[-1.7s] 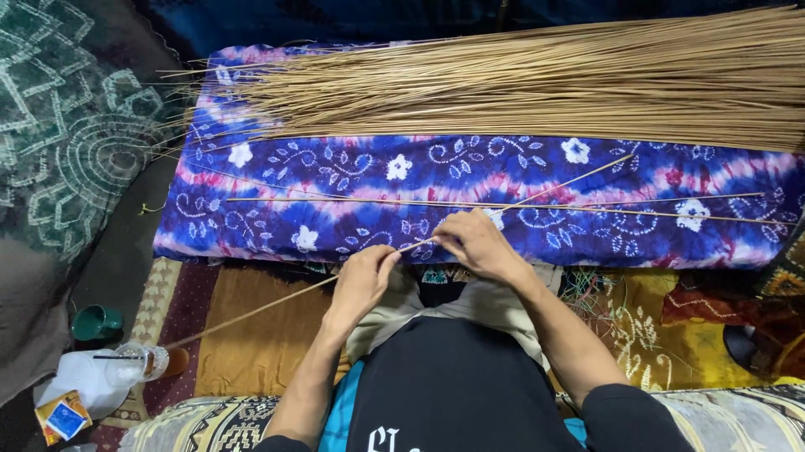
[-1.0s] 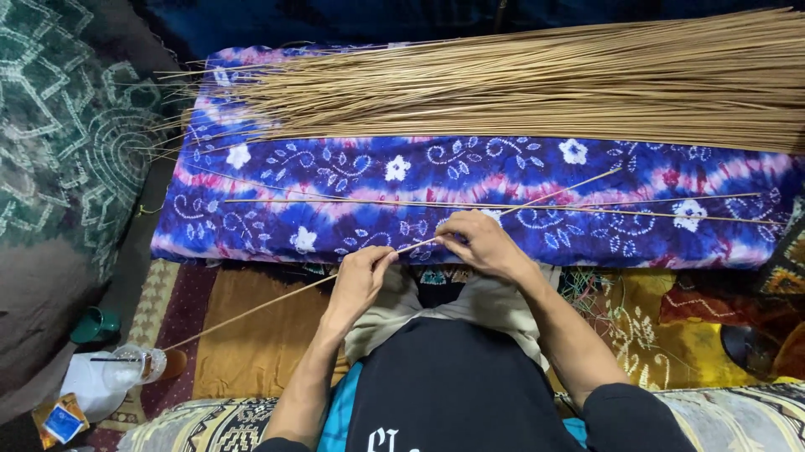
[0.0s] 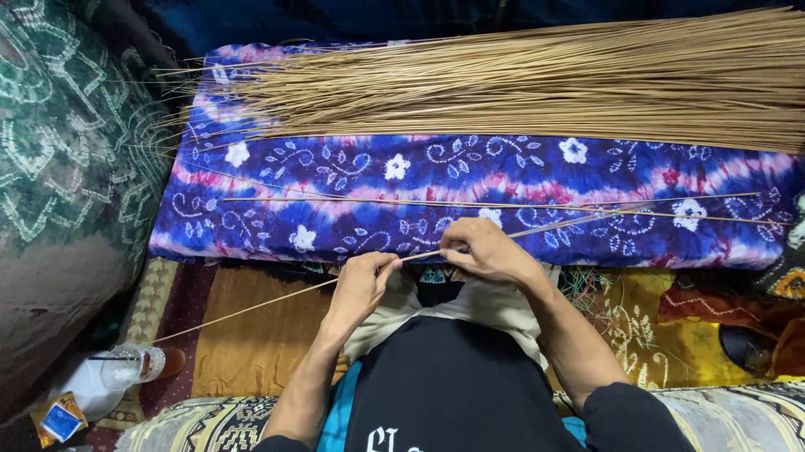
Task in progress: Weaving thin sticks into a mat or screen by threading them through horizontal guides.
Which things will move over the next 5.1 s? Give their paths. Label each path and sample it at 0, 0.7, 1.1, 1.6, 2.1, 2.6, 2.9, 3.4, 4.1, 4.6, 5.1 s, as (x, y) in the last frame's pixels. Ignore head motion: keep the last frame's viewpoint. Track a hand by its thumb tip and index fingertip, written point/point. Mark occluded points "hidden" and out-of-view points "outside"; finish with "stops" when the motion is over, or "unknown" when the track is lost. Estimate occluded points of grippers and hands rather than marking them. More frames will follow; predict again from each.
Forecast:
thin tan stick: (402, 259) (402, 254) (393, 255) (400, 271) (388, 265) (355, 283) (355, 278) (345, 274) (344, 286) (340, 286) (326, 294)
left hand: (398, 259)/(402, 262) (395, 257)/(401, 259) (392, 257)/(399, 260) (414, 269)/(421, 271) (400, 258)/(409, 258) (398, 260)/(406, 262) (396, 252)/(400, 252) (392, 261)/(396, 250) (396, 265)/(408, 259) (399, 268)/(399, 242) (400, 264)/(408, 258)
right hand: (444, 254)/(446, 254) (441, 247)/(441, 246) (443, 238)/(446, 240) (418, 266)/(425, 264) (428, 244)/(427, 243) (444, 235)/(447, 235) (443, 229)/(444, 228) (465, 223)/(464, 221) (456, 236)/(451, 238) (469, 223)/(467, 222) (461, 234)/(456, 233)

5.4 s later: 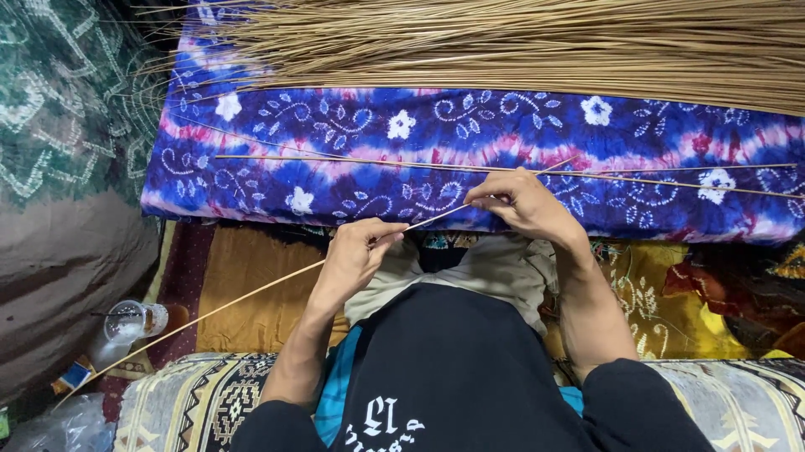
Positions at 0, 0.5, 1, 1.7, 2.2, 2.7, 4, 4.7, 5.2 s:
thin tan stick: (320, 264) (319, 265) (312, 254) (287, 267) (310, 235) (480, 160) (554, 172) (491, 93) (512, 94)
left hand: (400, 234)/(411, 228) (401, 239)/(413, 235) (393, 229)/(396, 220) (387, 228)/(392, 226) (376, 213)/(390, 208) (375, 185)/(395, 167) (270, 223)/(286, 214) (251, 240)/(265, 225) (240, 242)/(262, 221)
right hand: (470, 204)/(461, 203) (471, 207)/(462, 207) (472, 194)/(464, 196) (461, 195)/(460, 193) (507, 170)/(509, 167) (565, 157)/(563, 152) (490, 164)/(490, 161) (460, 109)/(459, 107) (477, 107)/(478, 107)

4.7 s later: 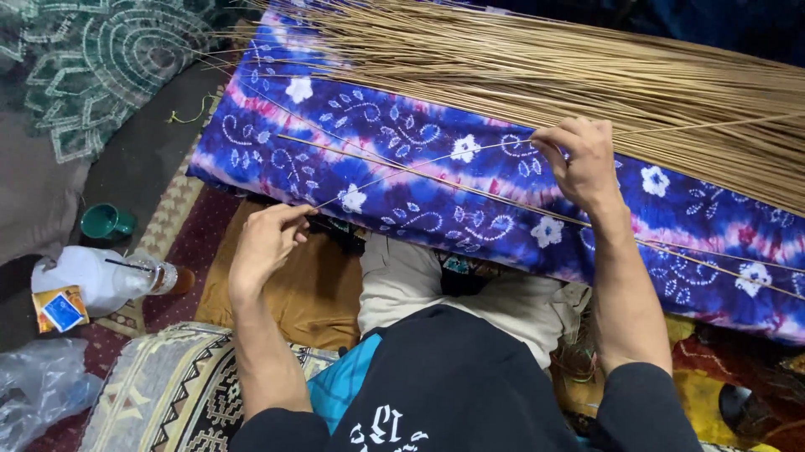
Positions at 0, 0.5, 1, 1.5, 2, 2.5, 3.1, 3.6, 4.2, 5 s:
thin tan stick: (572, 137) (590, 143) (590, 154) (585, 154) (588, 155) (582, 158) (548, 165) (522, 177) (511, 179) (516, 203)
left hand: (296, 223)/(312, 212) (286, 224)/(312, 207) (277, 230)/(306, 208) (270, 228)/(298, 210) (268, 238)/(300, 212) (297, 222)/(323, 199) (311, 208)/(335, 192) (350, 199)/(357, 186) (407, 168)/(430, 163) (445, 178)/(449, 174)
right hand: (533, 144)/(532, 142) (549, 145)/(549, 146) (550, 155)/(549, 154) (545, 155)/(545, 152) (549, 157)/(549, 155) (546, 161)/(547, 159) (545, 167)/(544, 165) (530, 179)/(529, 177) (536, 186)/(538, 183) (548, 211)/(549, 206)

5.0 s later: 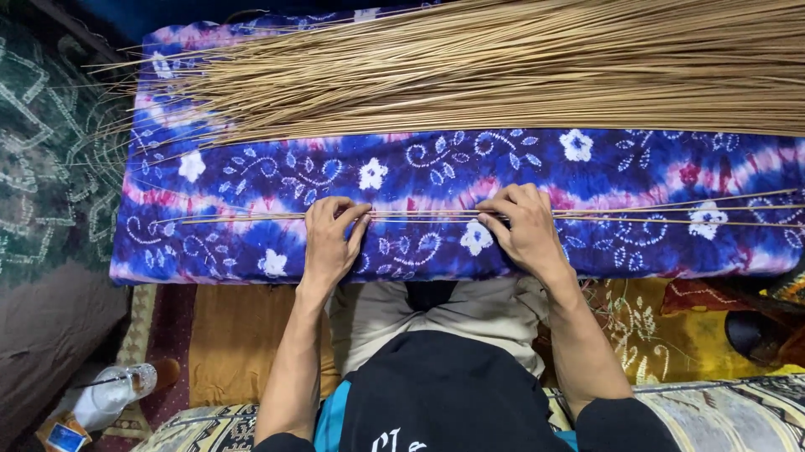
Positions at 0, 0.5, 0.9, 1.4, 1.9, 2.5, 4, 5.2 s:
thin tan stick: hidden hidden hidden hidden hidden (474, 117) (491, 157) (518, 170)
left hand: (365, 217)/(368, 211) (390, 208)/(390, 202) (386, 205)/(386, 206) (383, 217)/(384, 216) (395, 163)/(395, 159) (394, 130)/(394, 127) (287, 227)/(303, 210) (303, 335)/(323, 314)
right hand: (481, 217)/(482, 211) (495, 207)/(493, 200) (493, 209)/(492, 204) (488, 221)/(487, 213) (495, 165)/(496, 157) (500, 124)/(500, 123) (480, 158)/(481, 157) (441, 216)/(443, 214)

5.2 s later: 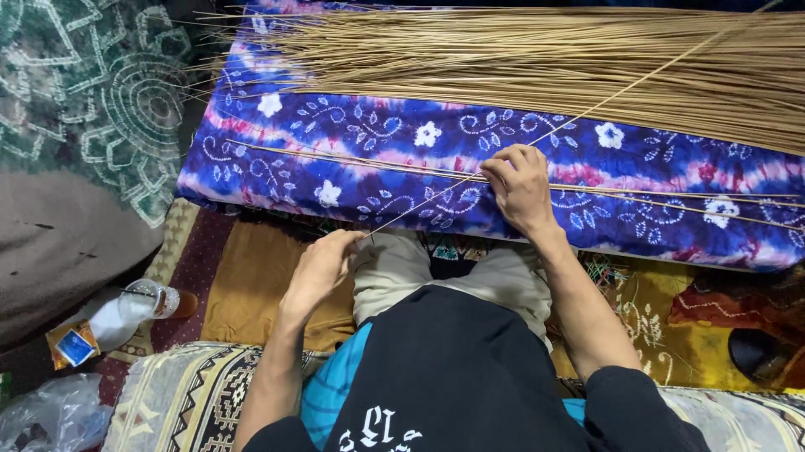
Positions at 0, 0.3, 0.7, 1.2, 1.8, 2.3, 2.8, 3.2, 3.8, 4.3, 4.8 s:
left hand: (346, 248)/(366, 237) (351, 249)/(375, 235) (372, 252)/(386, 243) (372, 255)/(384, 244) (376, 255)/(385, 248) (375, 255)/(386, 245) (376, 254)/(389, 245) (374, 258)/(386, 247) (368, 256)/(382, 249) (348, 251)/(359, 244) (350, 247)/(363, 239)
right hand: (483, 170)/(485, 168) (466, 183)/(468, 180) (439, 203)/(441, 201) (439, 206)/(442, 205) (439, 207)/(442, 205) (441, 206)/(442, 205) (441, 208)/(443, 204) (439, 212)/(440, 209) (436, 211)/(438, 208) (446, 202)/(447, 201) (446, 197)/(447, 197)

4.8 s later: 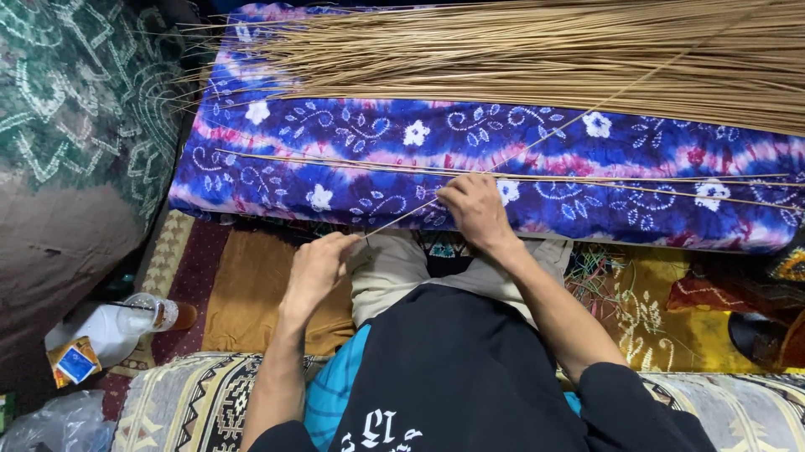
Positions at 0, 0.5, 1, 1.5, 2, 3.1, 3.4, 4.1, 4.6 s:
thin tan stick: (560, 128) (541, 145) (502, 166) (471, 185) (411, 200) (265, 306) (259, 309) (252, 310) (241, 317)
left hand: (346, 251)/(359, 242) (358, 254)/(374, 242) (371, 250)/(380, 240) (365, 245)/(372, 236) (324, 240)/(334, 236) (371, 246)/(374, 246) (364, 251)/(368, 249) stops
right hand: (439, 196)/(441, 196) (443, 202)/(436, 204) (439, 207)/(431, 206) (441, 201)/(435, 203) (485, 170)/(480, 173) (454, 200)/(456, 197) (465, 194)/(464, 192) (458, 200)/(457, 197) (447, 209)/(448, 207)

